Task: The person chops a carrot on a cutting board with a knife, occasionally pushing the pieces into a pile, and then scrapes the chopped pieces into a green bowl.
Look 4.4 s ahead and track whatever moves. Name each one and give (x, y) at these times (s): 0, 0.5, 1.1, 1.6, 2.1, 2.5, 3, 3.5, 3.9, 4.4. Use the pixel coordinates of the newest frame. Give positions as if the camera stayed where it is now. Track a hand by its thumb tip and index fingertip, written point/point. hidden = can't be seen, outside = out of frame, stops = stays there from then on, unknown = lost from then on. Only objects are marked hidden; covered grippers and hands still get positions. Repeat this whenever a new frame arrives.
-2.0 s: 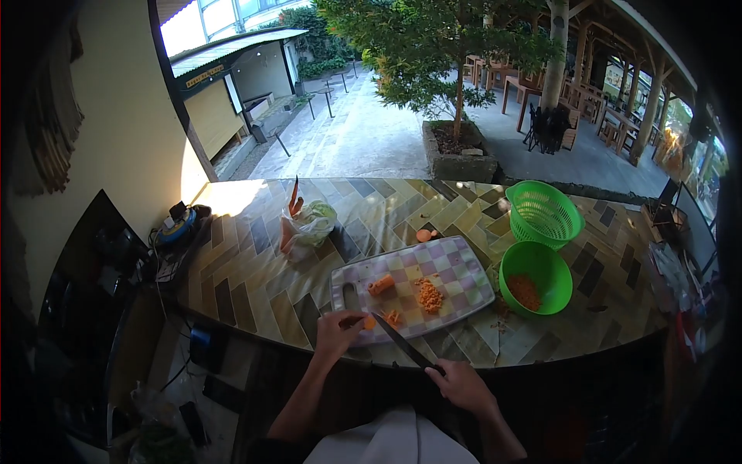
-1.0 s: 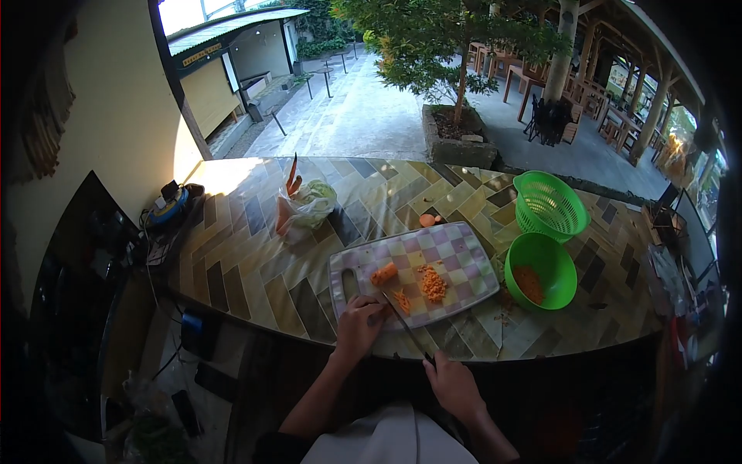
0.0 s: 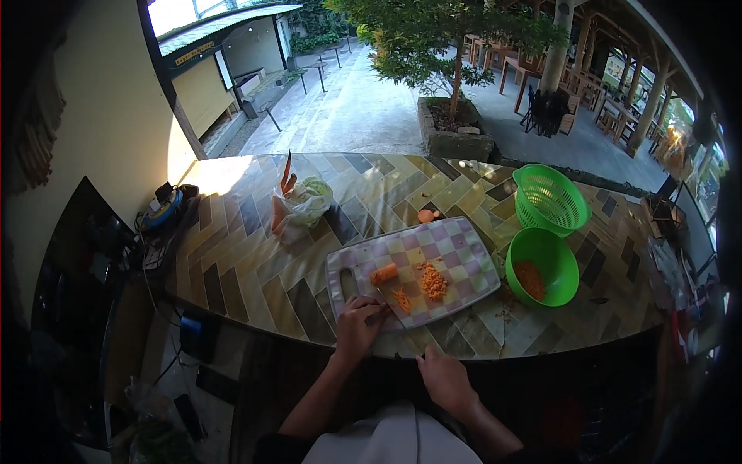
kitchen knife: (407, 328) (402, 323) (398, 318) (394, 317) (391, 316) (387, 319) (386, 312) stops
right hand: (417, 359)/(430, 360) (417, 353)/(429, 355) (409, 346)/(422, 348) (408, 351)/(421, 353) (407, 346)/(418, 348) (397, 344)/(410, 346) (400, 346)/(412, 348) (397, 338)/(408, 339) stops

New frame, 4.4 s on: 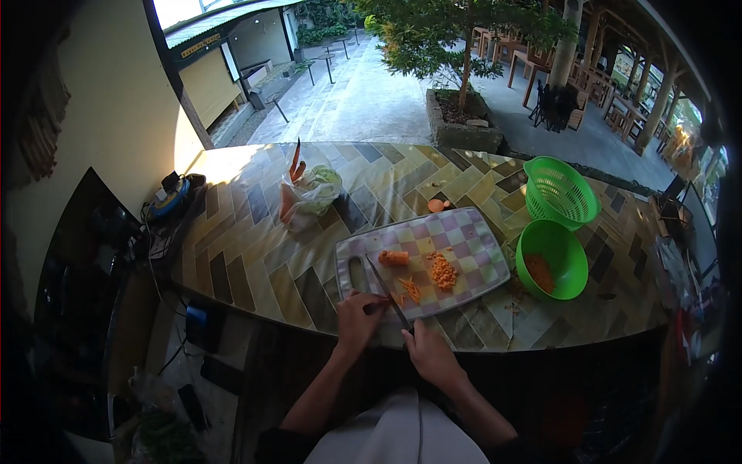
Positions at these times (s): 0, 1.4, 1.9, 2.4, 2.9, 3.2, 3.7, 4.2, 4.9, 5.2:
kitchen knife: (392, 300) (428, 330) (458, 319) (451, 323) (434, 331) (436, 333) (471, 291) (459, 306) (451, 314) (440, 320)
left hand: (383, 306)/(385, 297) (388, 309)/(397, 304) (396, 292)/(405, 283) (423, 312)/(435, 288) (422, 315)/(428, 308) (403, 288)/(406, 282) (393, 293)/(399, 284) (392, 300)/(393, 295) (403, 302)/(400, 291) (394, 302)/(394, 289)
right hand: (403, 332)/(415, 335) (453, 354)/(464, 337) (486, 352)/(500, 338) (473, 346)/(488, 333) (460, 353)/(473, 338) (471, 356)/(483, 339) (487, 332)/(507, 328) (480, 346)/(498, 337) (471, 353)/(489, 344) (460, 358)/(472, 356)

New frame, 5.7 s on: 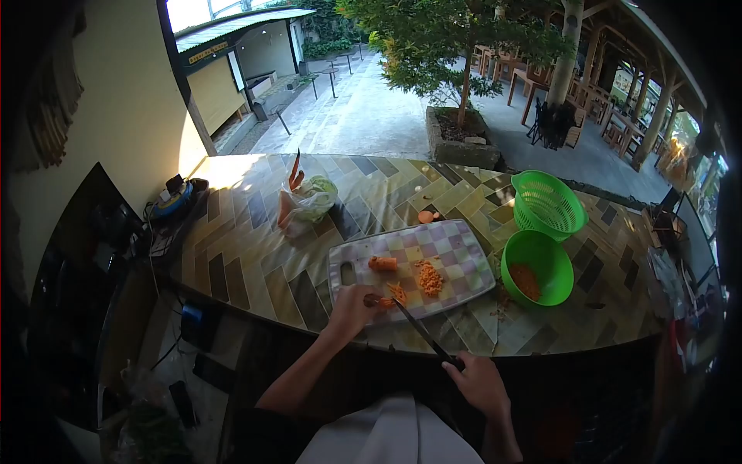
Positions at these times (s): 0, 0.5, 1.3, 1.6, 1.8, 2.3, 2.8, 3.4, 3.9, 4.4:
kitchen knife: (425, 334) (425, 331) (414, 329) (412, 322) (418, 325) (416, 328) (408, 319) stops
right hand: (444, 365)/(459, 365) (445, 363)/(460, 364) (428, 359)/(443, 359) (428, 353)/(440, 354) (432, 355)/(444, 358) (431, 360)/(445, 361) (421, 349)/(434, 351) stops

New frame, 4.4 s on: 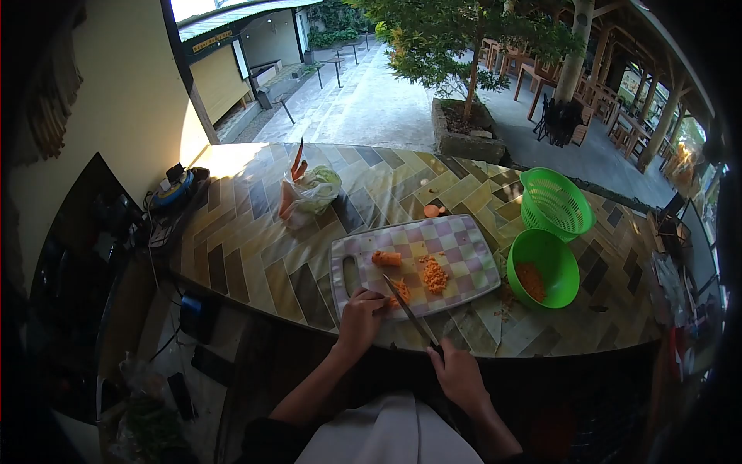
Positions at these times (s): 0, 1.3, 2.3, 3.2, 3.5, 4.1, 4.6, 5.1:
kitchen knife: (414, 319) (403, 316) (397, 310) (393, 309) (393, 305) (391, 311) (405, 306) (417, 318)
left hand: (385, 309)/(389, 299) (384, 306)/(386, 299) (380, 308)/(384, 300) (378, 308)/(382, 301) (376, 309)/(380, 302) (372, 308)/(376, 301) (385, 303)/(376, 299) (415, 301)/(400, 273)
right hand: (429, 350)/(441, 354) (418, 347)/(429, 350) (412, 340)/(425, 343) (401, 333)/(414, 337) (405, 334)/(417, 337) (397, 338)/(410, 339) (428, 338)/(441, 327) (434, 345)/(446, 334)

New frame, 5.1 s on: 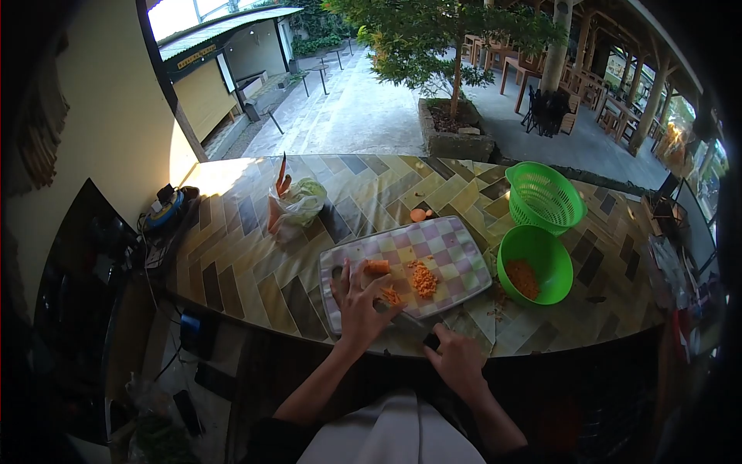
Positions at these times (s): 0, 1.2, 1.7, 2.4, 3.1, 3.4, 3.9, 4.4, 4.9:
kitchen knife: (407, 324) (449, 320) (451, 321) (432, 319) (430, 323) stops
bunch of carrot slices and strips: (385, 304) (388, 305) (390, 307) (367, 306) (370, 317) stops
left hand: (404, 307)/(388, 280) (384, 301)/(398, 292) (392, 313)/(390, 302) (367, 308)/(370, 299) (381, 294)/(374, 290) (379, 293)/(382, 285) (369, 296)/(375, 286) (376, 302)/(382, 291) (375, 298)/(378, 289)
right hand: (426, 350)/(437, 338) (463, 350)/(478, 349) (464, 352)/(477, 352) (449, 354)/(464, 351) (447, 358)/(461, 355) (451, 361)/(464, 358) stops

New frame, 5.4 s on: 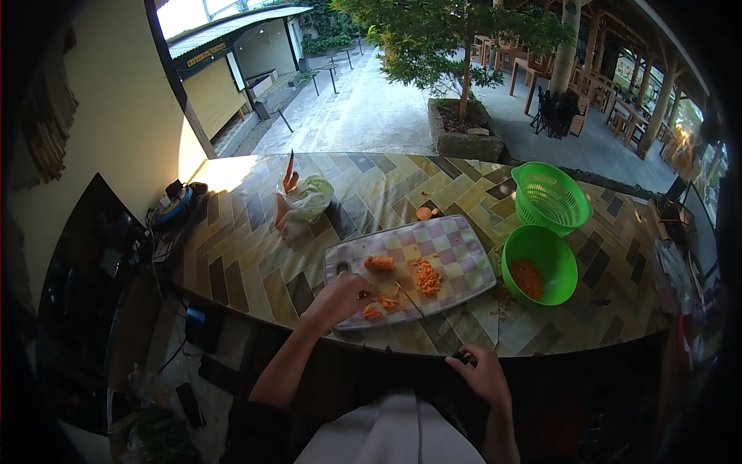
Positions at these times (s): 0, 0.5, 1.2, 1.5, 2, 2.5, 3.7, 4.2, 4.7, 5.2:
kitchen knife: (430, 325) (434, 326) (437, 326) (440, 327) (439, 327) (447, 327) (403, 325) (406, 321) (407, 318) (423, 312)
thick carrot chunk: (379, 263) (379, 263) (379, 263) (379, 263) (379, 263) (379, 263) (379, 263) (379, 263) (365, 266) (352, 269)
left hand: (373, 301)/(375, 293) (386, 304)/(390, 300) (390, 298)/(393, 290) (392, 287)/(394, 280) (396, 291)/(398, 285) (397, 306)/(400, 305) (367, 312)/(368, 304) (368, 314)/(369, 308) stops
right hand: (447, 360)/(461, 358) (451, 364)/(465, 361) (453, 363)/(466, 360) (455, 364)/(468, 362) (454, 364)/(467, 362) (460, 363)/(472, 360) (424, 352)/(436, 355) (422, 347)/(435, 349) (425, 342)/(438, 347) (435, 336)/(448, 343)

